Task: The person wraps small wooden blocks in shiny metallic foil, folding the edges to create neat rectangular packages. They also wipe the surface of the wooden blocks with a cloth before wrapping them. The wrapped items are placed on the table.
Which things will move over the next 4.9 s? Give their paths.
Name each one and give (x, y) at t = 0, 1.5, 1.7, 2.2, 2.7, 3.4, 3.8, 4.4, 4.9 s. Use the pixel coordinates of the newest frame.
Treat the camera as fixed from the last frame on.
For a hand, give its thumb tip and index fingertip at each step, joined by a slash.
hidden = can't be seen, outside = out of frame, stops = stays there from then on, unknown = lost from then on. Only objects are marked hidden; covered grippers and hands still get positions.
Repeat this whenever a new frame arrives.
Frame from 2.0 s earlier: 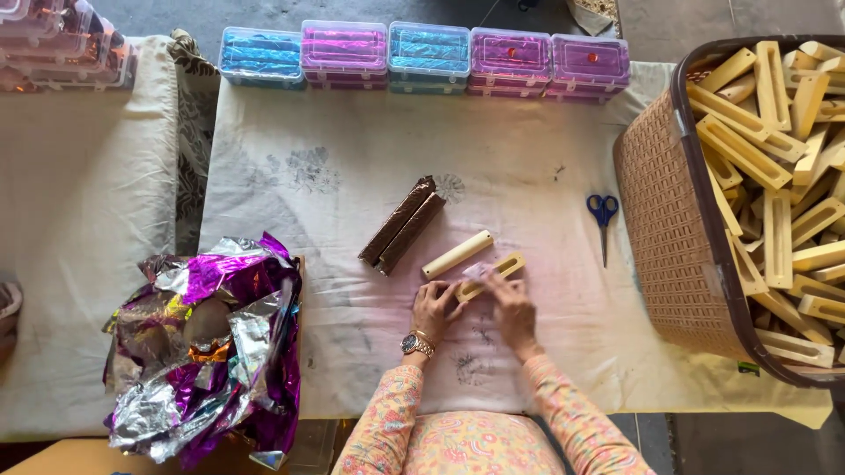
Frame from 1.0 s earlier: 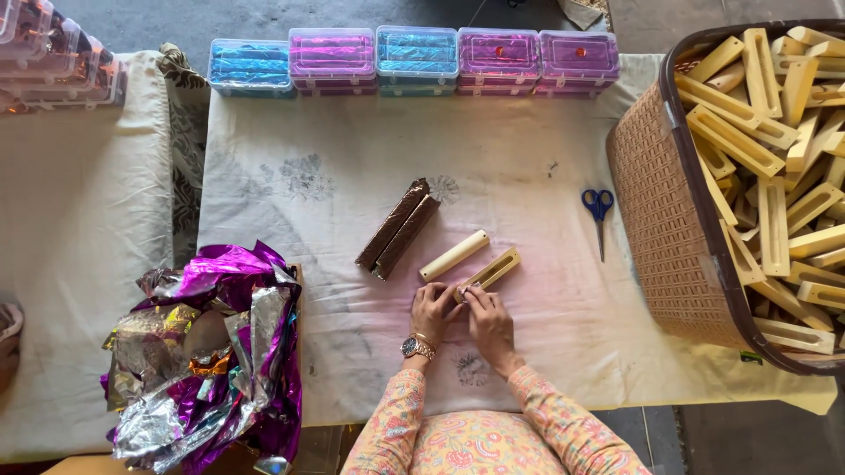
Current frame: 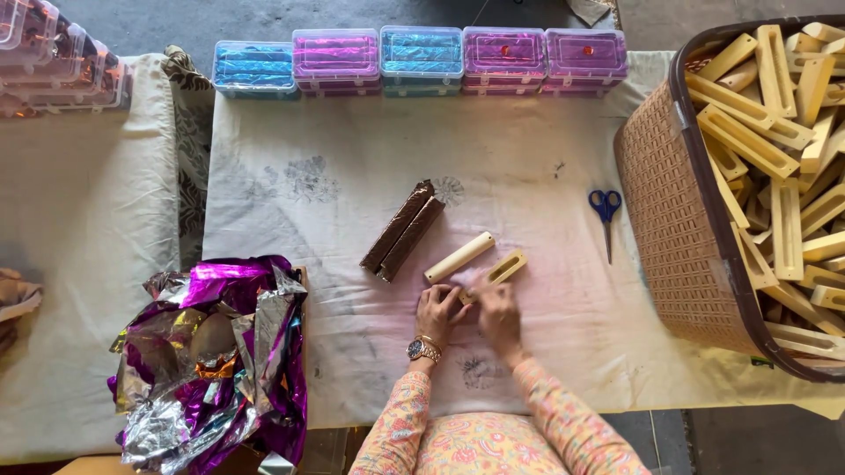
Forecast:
small pale pink cloth: hidden (502, 258) (486, 278) (491, 278) (517, 263) (578, 259) stops
slotted yellow wooden block: (494, 276) (483, 286) (491, 279) (490, 280) (489, 281) (496, 285) (481, 293) stops
rounded cream wooden block: (459, 257) (459, 257) (459, 257) (459, 257) (459, 257) (459, 257) (466, 253) (477, 287) (473, 288)
left hand: (468, 305)/(459, 286) (467, 306)/(459, 285) (467, 307)/(458, 285) (465, 306)/(457, 285) (467, 306)/(459, 285) (464, 294)/(459, 272) (449, 270)/(448, 256) (460, 307)/(462, 290) (453, 308)/(455, 287)
right hand: (492, 295)/(477, 276) (515, 283)/(504, 265) (498, 295)/(491, 280) (499, 290)/(489, 280) (527, 274)/(518, 262) (517, 287)/(530, 263) (511, 295)/(515, 274) (506, 295)/(504, 270) (508, 294)/(502, 269)

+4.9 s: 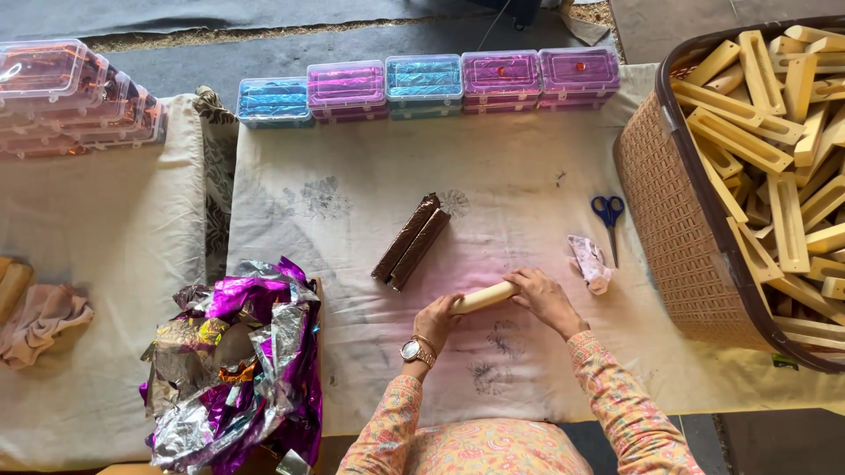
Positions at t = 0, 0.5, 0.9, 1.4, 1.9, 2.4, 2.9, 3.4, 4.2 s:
left hand: (461, 316)/(461, 295) (459, 302)/(456, 272) (458, 308)/(458, 274) (443, 328)/(427, 287) (294, 394)/(293, 386) (165, 467)/(160, 463) outside/(141, 471) (183, 396)/(181, 387) (224, 377)/(219, 375)
right hand: (514, 301)/(506, 276) (513, 294)/(507, 273) (512, 301)/(504, 268) (516, 307)/(514, 258) (522, 313)/(534, 267) (512, 314)/(531, 273) (514, 315)/(533, 274) (524, 305)/(551, 277) (245, 385)/(231, 368)

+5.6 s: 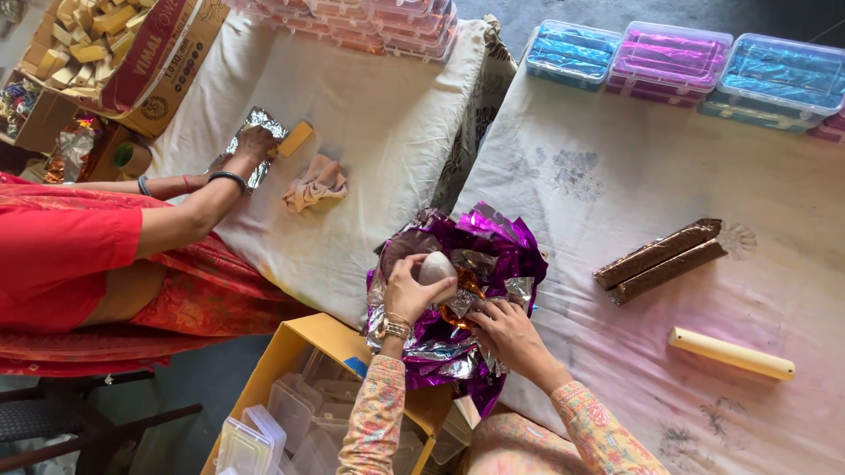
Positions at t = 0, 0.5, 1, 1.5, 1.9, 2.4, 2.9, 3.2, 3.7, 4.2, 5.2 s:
copper and silver foil sheet: hidden hidden hidden hidden hidden (482, 258) (489, 239) (514, 310) (486, 315) (494, 332) (678, 398)
smooth gray stone: (437, 270) (463, 279) (456, 277) (448, 274) (453, 275) (445, 275) (459, 287) (457, 285) (453, 284) (451, 279) (468, 266)
left hand: (451, 279)/(423, 258) (457, 284)/(448, 268) (470, 287)/(464, 282) (458, 303)/(463, 287) (461, 285)/(442, 262) (464, 289)/(433, 263) (474, 304)/(449, 269) (445, 294)/(434, 279) (466, 301)/(441, 279) (464, 289)/(432, 265) (685, 377)/(693, 316)
right hand: (476, 334)/(470, 314) (475, 331)/(466, 295) (473, 334)/(468, 310) (474, 333)/(468, 307) (477, 304)/(478, 282) (486, 260)/(495, 254) (507, 227)/(504, 225) (580, 233)/(573, 233) (487, 352)/(480, 334) (491, 347)/(486, 332) (738, 335)/(728, 320)

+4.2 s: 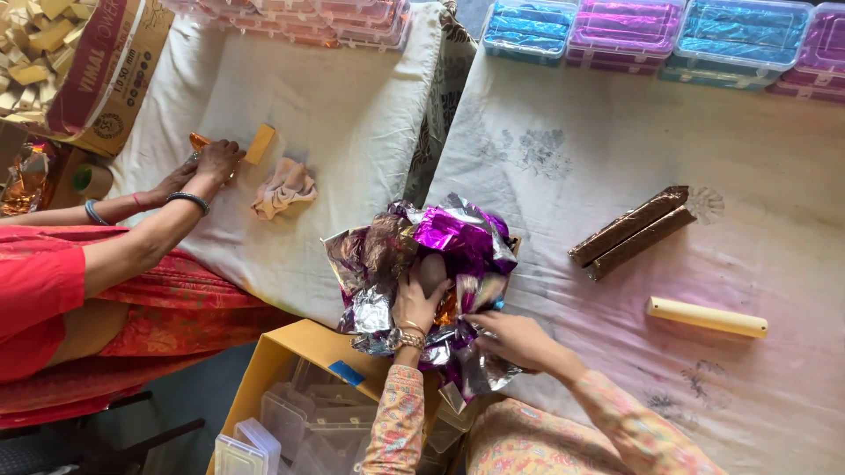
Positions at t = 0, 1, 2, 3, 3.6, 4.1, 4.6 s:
rounded cream wooden block: (706, 317) (706, 317) (706, 317) hidden hidden (724, 306) (812, 352)
copper and silver foil sheet: (481, 323) (664, 369) (679, 348) (730, 319) (711, 270) (643, 313) (655, 309)
smooth gray stone: (432, 273) (446, 262) (446, 262) hidden hidden hidden hidden
left hand: (447, 282)/(412, 261) (670, 349)/(672, 288) (647, 302)/(637, 297) (683, 323)/(656, 291) (673, 335)/(709, 324) (662, 331)/(673, 315) (657, 340)/(660, 324)
right hand: (478, 339)/(473, 323) (716, 301)/(706, 286) (842, 338)/outside (753, 348)/(751, 330) (765, 315)/(761, 298) (747, 327)/(751, 301) (840, 385)/outside

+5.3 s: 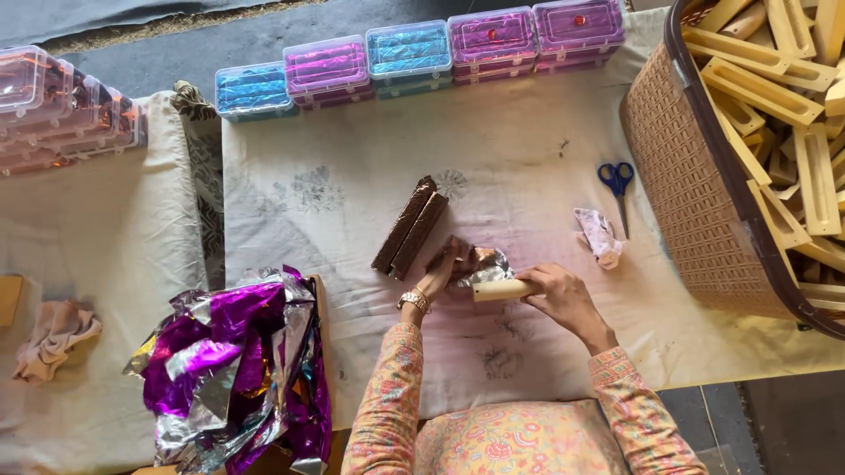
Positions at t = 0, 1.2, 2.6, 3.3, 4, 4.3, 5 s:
rounded cream wooden block: (510, 289) (481, 289) (483, 287) hidden hidden hidden (487, 270)
copper and silver foil sheet: (475, 267) (460, 276) (454, 268) (471, 296) (467, 289) (470, 288) (457, 231)
left hand: (456, 245)/(468, 258) (463, 288)/(461, 274) (457, 303)/(446, 291) (432, 308)/(438, 293) (432, 309)/(431, 296) (451, 306)/(453, 303) (467, 283)/(464, 275)
right hand: (525, 299)/(521, 276) (489, 298)/(476, 279) (489, 270)/(483, 249) (510, 274)/(495, 244) (505, 273)/(498, 241) (503, 266)/(499, 241) (494, 277)/(497, 253)

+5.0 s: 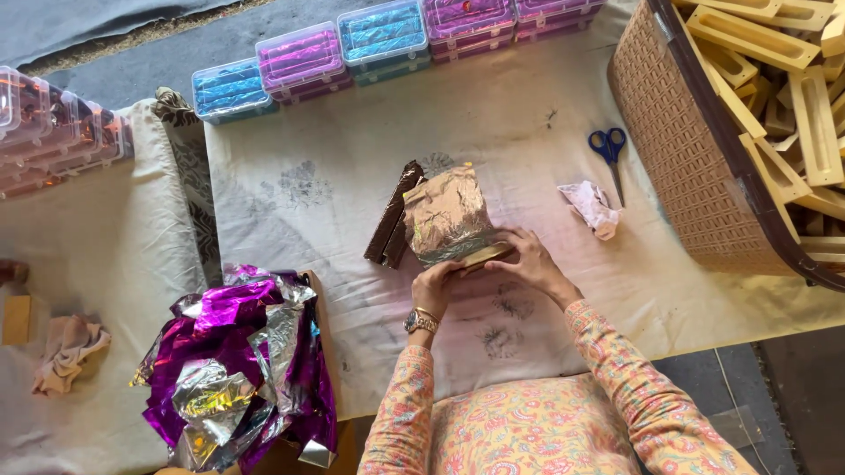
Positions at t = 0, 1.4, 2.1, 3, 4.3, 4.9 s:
rounded cream wooden block: (482, 256) (468, 265) (458, 268) (465, 268) stops
copper and silver foil sheet: (449, 219) (453, 222) (453, 223) (458, 230) (460, 234) (461, 238)
left hand: (463, 271)/(460, 263) (445, 276)/(435, 269) (444, 269)/(430, 267) (461, 278)/(454, 262) (456, 277)/(449, 258) (458, 271)/(444, 266)
right hand: (489, 262)/(490, 237) (483, 261)/(479, 250) (484, 270)/(470, 252) (488, 276)/(468, 253) (483, 274)/(475, 251) (482, 268)/(479, 251)

